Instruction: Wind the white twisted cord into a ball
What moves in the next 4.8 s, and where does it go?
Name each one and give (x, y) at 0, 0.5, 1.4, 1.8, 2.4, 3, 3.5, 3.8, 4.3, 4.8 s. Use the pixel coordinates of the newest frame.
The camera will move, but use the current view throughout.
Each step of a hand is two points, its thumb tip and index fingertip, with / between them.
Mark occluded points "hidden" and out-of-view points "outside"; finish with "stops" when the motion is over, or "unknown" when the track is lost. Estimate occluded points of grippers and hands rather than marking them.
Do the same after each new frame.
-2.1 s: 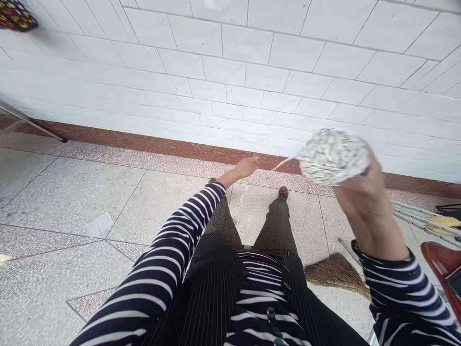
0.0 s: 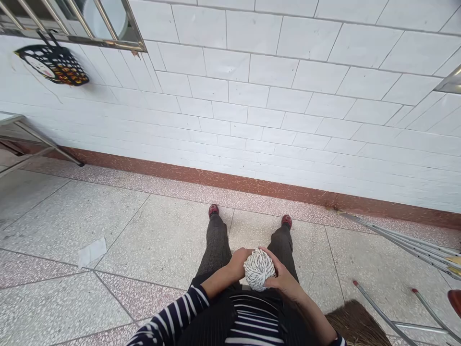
ball of white twisted cord: (259, 269) (275, 246) (346, 245) (361, 250) (272, 233) (269, 226) (260, 247) (259, 245) (280, 220) (281, 224)
left hand: (260, 262)/(261, 264) (258, 257)/(262, 264) (247, 201)/(252, 205) (253, 107)/(261, 105) (274, 229)/(276, 227) (260, 261)/(255, 271) (255, 238)/(257, 243) (257, 221)/(259, 225) (259, 239)/(263, 242) (259, 257)/(255, 264)
right hand: (264, 286)/(259, 249) (275, 260)/(279, 229) (347, 267)/(349, 221) (361, 265)/(367, 236) (271, 249)/(280, 218) (270, 240)/(279, 215) (261, 256)/(264, 234) (265, 261)/(263, 232) (281, 233)/(287, 211) (276, 233)/(284, 216)

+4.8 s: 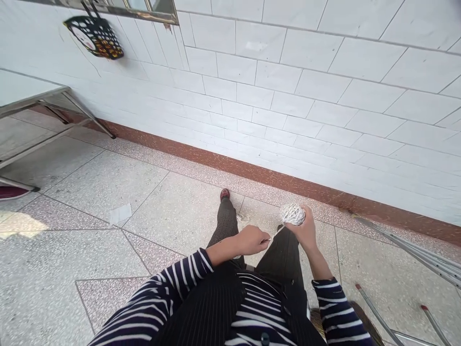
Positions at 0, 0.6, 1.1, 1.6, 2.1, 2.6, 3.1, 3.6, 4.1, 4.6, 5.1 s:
ball of white twisted cord: (292, 214) (273, 243) (280, 246) (286, 243) (309, 235) (323, 227) (292, 236) (334, 238) (280, 230) (296, 212) (268, 243)
left hand: (266, 241)/(261, 247) (265, 226)/(271, 228) (265, 235)/(269, 236) (264, 231)/(269, 234) (258, 237)/(253, 247) (252, 211)/(251, 212) (271, 232)/(273, 239) (261, 240)/(260, 245) (281, 228)/(284, 216) (263, 253)/(262, 257) (266, 224)/(267, 226)
right hand: (285, 222)/(296, 207) (279, 260)/(274, 225) unknown

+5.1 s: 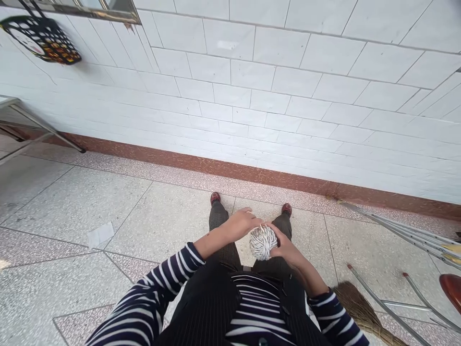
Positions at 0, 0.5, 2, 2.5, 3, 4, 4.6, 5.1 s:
ball of white twisted cord: (263, 242) (280, 231) (281, 229) (289, 215) (292, 217) (283, 198) (263, 231) (291, 202)
left hand: (259, 223)/(260, 226) (262, 242)/(260, 249) unknown
right hand: (269, 255)/(262, 227) (288, 245)/(284, 211) (288, 245)/(286, 212) (293, 228)/(290, 197) (302, 240)/(298, 194) (277, 211)/(289, 185) (270, 244)/(263, 217) (290, 219)/(296, 188)

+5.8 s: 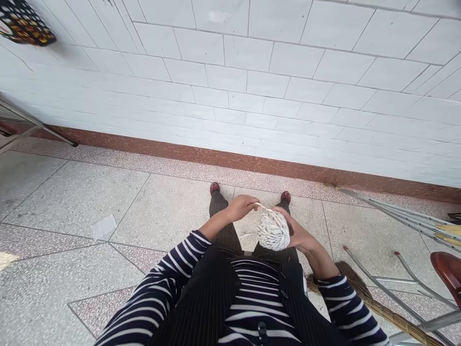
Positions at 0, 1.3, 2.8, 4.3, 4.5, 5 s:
ball of white twisted cord: (274, 230) (288, 195) (269, 206) (273, 205) (272, 212) (261, 231)
left hand: (259, 206)/(258, 213) (258, 229)/(250, 239) (264, 184)/(262, 191) (255, 224)/(249, 232) (254, 226)/(249, 232) (255, 209)/(256, 213)

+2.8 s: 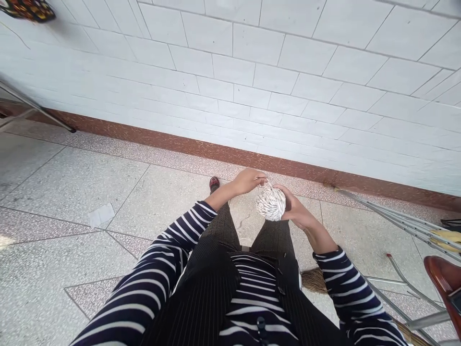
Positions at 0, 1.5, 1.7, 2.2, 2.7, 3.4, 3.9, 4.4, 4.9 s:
ball of white twisted cord: (271, 202) (274, 202) (273, 208) (261, 226) (267, 211) (263, 211) (254, 224) (254, 223) (268, 208)
left hand: (267, 180)/(264, 187) (255, 220)/(249, 227) (255, 221)/(249, 226) (256, 205)/(257, 209) (250, 223)/(250, 231) (250, 223)/(244, 228) (250, 204)/(244, 210) (253, 214)/(255, 218) (251, 221)/(248, 231)
right hand: (276, 214)/(272, 184) (271, 210)/(279, 193) (270, 214)/(277, 199) (264, 241)/(263, 213) (268, 223)/(271, 197) (262, 221)/(267, 201) (254, 237)/(256, 209) (255, 239)/(256, 204) (264, 217)/(271, 194)

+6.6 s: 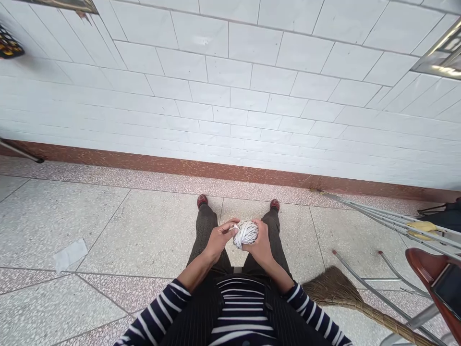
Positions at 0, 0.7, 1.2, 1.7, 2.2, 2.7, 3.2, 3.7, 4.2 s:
ball of white twisted cord: (246, 235) (246, 230) (248, 223) (246, 227) (239, 238) (240, 233) (242, 226) stops
left hand: (239, 229)/(241, 228) (241, 233)/(244, 216) (246, 239)/(245, 212) (238, 229)/(238, 215) (235, 238)/(237, 226) (238, 233)/(237, 223) (242, 231)/(238, 216) (244, 234)/(240, 217) (234, 226)/(236, 217)
right hand: (242, 244)/(252, 222) (246, 246)/(251, 219) (248, 231)/(254, 209) (241, 242)/(252, 214) (243, 248)/(248, 226) (250, 238)/(252, 238) (250, 229)/(253, 224) (254, 226)/(255, 228) (263, 217)/(266, 217)

